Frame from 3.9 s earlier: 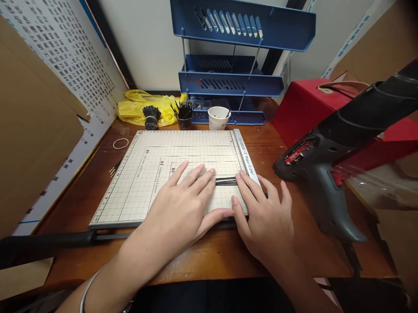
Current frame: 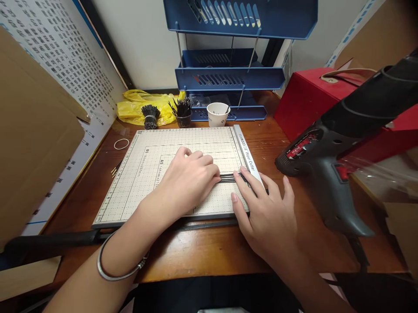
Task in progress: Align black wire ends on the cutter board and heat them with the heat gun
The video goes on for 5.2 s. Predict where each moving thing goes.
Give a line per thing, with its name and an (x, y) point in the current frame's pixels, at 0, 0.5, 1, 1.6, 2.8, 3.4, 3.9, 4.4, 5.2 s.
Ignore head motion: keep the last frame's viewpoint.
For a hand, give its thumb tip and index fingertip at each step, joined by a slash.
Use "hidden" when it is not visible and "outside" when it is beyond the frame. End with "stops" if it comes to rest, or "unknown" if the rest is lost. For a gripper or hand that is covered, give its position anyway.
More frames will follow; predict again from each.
bunch of short black wires: (227, 177) (227, 177) (227, 177) (228, 178) (227, 178) (236, 178) (242, 177) (244, 177) (239, 177)
left hand: (218, 175)/(212, 179) (218, 176)/(210, 179) (218, 175)/(211, 179) (219, 175)/(213, 179) (216, 172)/(217, 172) (232, 185)/(233, 174) (250, 210)/(242, 181) (252, 217)/(243, 181) (267, 247)/(244, 179)
right hand: (236, 193)/(235, 173) (235, 193)/(234, 174) (236, 194)/(235, 174) (236, 193)/(235, 174) (236, 193)/(235, 174) (237, 193)/(238, 170) (241, 194)/(244, 169) (252, 181)/(246, 163) (244, 198)/(239, 173)

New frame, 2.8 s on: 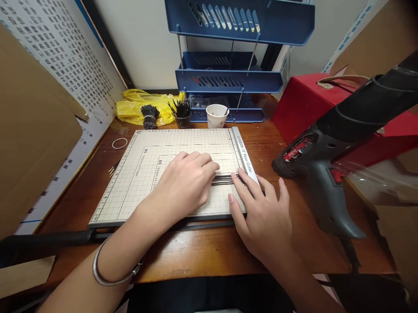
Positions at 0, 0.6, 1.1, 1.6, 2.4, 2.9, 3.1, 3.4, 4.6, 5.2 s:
bunch of short black wires: (225, 179) (234, 179) (240, 178) (242, 178) (237, 179) (234, 179) (232, 179) stops
left hand: (214, 173)/(216, 173) (230, 186)/(231, 175) (247, 212)/(239, 182) (249, 218)/(241, 182) (263, 248)/(241, 181) (261, 243)/(238, 175) (250, 237)/(231, 180) (252, 240)/(232, 180) (226, 180)/(225, 183) (229, 180)/(227, 181)
right hand: (234, 194)/(233, 175) (234, 195)/(236, 171) (239, 195)/(242, 170) (250, 183)/(244, 165) (241, 199)/(237, 174) (240, 199)/(239, 173) (237, 198)/(238, 173) (236, 196)/(232, 175) stops

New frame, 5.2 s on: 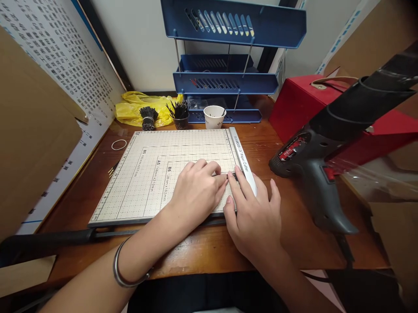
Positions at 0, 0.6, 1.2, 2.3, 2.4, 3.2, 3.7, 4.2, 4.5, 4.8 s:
left hand: (226, 179)/(224, 180) (214, 185)/(209, 178) (228, 197)/(210, 176) (219, 200)/(205, 177) (219, 200)/(205, 177) (218, 199)/(205, 176) (218, 200)/(206, 177) (219, 177)/(222, 180) (224, 176)/(223, 183) (222, 172)/(221, 177)
right hand: (231, 195)/(228, 175) (231, 195)/(229, 173) (231, 196)/(229, 174) (226, 194)/(229, 173) (226, 194)/(228, 173) (225, 194)/(247, 164) (226, 194)/(245, 164) (227, 194)/(244, 164) (226, 194)/(243, 164) (246, 188)/(259, 161)

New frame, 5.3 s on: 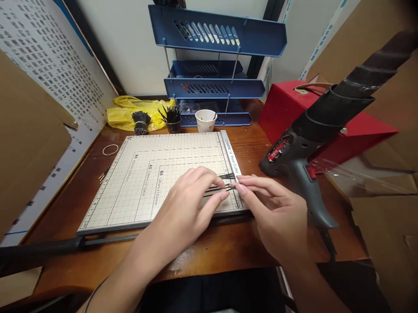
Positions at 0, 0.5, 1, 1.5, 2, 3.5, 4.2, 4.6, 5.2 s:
single short black wire: (219, 191) (224, 193) (234, 193) (229, 194) (228, 194) hidden hidden hidden hidden
left hand: (223, 191)/(224, 195) (226, 195)/(238, 196) (231, 200)/(232, 187) (224, 199)/(226, 201) (221, 197)/(226, 195) (218, 181)/(220, 182) (221, 182)/(221, 180) (232, 206)/(224, 180) (234, 210)/(225, 181)
right hand: (237, 187)/(237, 183) (240, 187)/(238, 184) (245, 185)/(244, 181) (256, 179)/(259, 177) (255, 182)/(256, 179) (239, 187)/(237, 173) (233, 185)/(228, 175) (233, 184)/(229, 176) (232, 189)/(228, 177)

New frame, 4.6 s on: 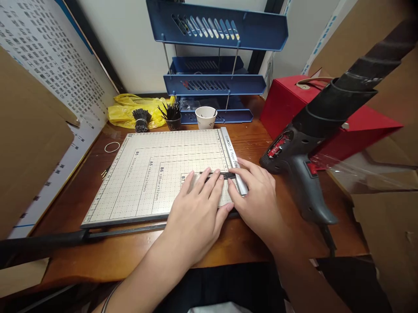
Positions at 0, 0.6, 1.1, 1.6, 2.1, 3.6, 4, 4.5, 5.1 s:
bunch of short black wires: (223, 175) (224, 177) (212, 177) (218, 177) (218, 177) (228, 178) (227, 178) (227, 177) (223, 176)
left hand: (232, 202)/(224, 177) (233, 206)/(224, 178) (244, 210)/(226, 177) (232, 198)/(214, 171) (227, 197)/(213, 172) (242, 216)/(225, 177) (244, 216)/(225, 176) (244, 216)/(226, 177) (247, 222)/(227, 178)
right hand: (232, 180)/(229, 173) (232, 185)/(228, 174) (231, 191)/(222, 173) (227, 192)/(224, 173) (228, 192)/(224, 173) (234, 184)/(230, 176) (232, 182)/(234, 185) (235, 181)/(234, 184) (231, 188)/(229, 177)

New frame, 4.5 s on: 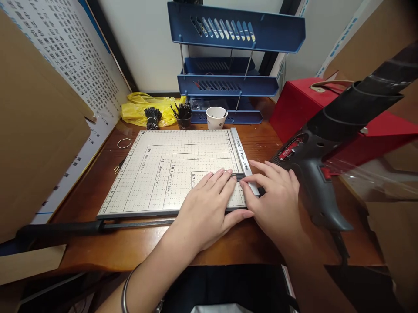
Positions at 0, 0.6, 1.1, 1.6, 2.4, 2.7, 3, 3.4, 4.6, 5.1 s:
bunch of short black wires: (238, 177) (234, 175) (235, 175) (236, 177) (236, 176) (233, 175) hidden hidden (220, 177) (221, 177)
left hand: (256, 215)/(237, 177) (259, 221)/(237, 178) (257, 217)/(237, 179) (255, 216)/(236, 179) (255, 217)/(238, 181) (253, 212)/(238, 178) (255, 212)/(237, 175) (266, 217)/(235, 168) (216, 198)/(205, 178) (219, 207)/(206, 179)
right hand: (245, 180)/(244, 184) (242, 187)/(238, 177) (243, 193)/(240, 174) (242, 196)/(243, 186) (241, 199)/(241, 180) (239, 197)/(233, 174) (236, 196)/(230, 174) (227, 194)/(227, 171) (231, 192)/(230, 172) (231, 192)/(231, 172)

